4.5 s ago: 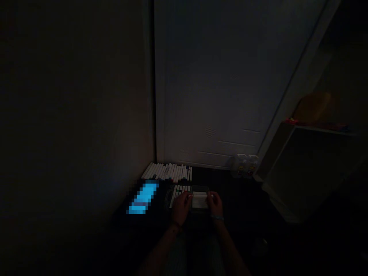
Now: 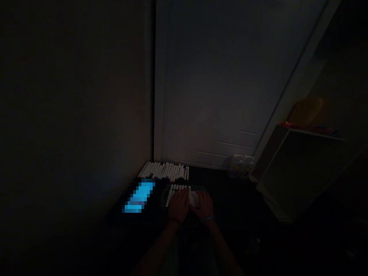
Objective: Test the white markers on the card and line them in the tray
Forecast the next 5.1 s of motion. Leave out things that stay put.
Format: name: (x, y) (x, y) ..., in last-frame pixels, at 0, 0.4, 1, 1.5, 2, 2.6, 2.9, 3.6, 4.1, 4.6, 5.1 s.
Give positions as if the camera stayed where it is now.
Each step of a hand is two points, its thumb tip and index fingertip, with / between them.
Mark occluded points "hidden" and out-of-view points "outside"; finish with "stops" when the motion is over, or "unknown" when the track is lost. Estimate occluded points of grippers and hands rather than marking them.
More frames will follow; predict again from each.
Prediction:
right hand: (191, 205)/(196, 192) (192, 206)/(195, 191) (192, 206)/(196, 190) (192, 206)/(196, 191) (192, 205)/(195, 192) (194, 203)/(195, 193) (197, 201)/(196, 194) (199, 200)/(196, 194) stops

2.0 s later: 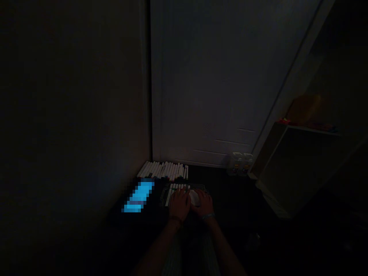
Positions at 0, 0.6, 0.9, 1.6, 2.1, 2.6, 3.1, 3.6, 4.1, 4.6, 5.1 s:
left hand: (189, 197)/(191, 189) (190, 197)/(191, 188) (190, 196)/(190, 187) (191, 197)/(186, 188) (190, 196)/(186, 189) (190, 196)/(189, 188) (185, 195)/(187, 191) (185, 204)/(187, 192) (182, 200)/(186, 192) stops
right hand: (192, 203)/(195, 190) (194, 201)/(195, 191) (197, 199)/(196, 192) (198, 198)/(196, 192) (198, 198)/(196, 192) (199, 198)/(196, 192) (200, 197)/(197, 192) (201, 198)/(197, 193) (201, 195)/(198, 192) (189, 178)/(191, 174) (189, 177)/(190, 172)

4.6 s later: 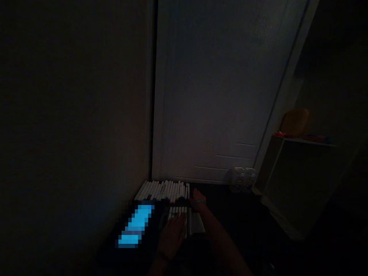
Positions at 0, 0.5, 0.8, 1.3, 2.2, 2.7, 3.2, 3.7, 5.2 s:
white marker: (189, 191) (190, 190) (195, 188) (199, 216) (197, 223) stops
right hand: (191, 197)/(193, 192) (191, 196)/(192, 191) (202, 190)/(200, 188) (212, 218)/(207, 217) (208, 219)/(203, 218) stops

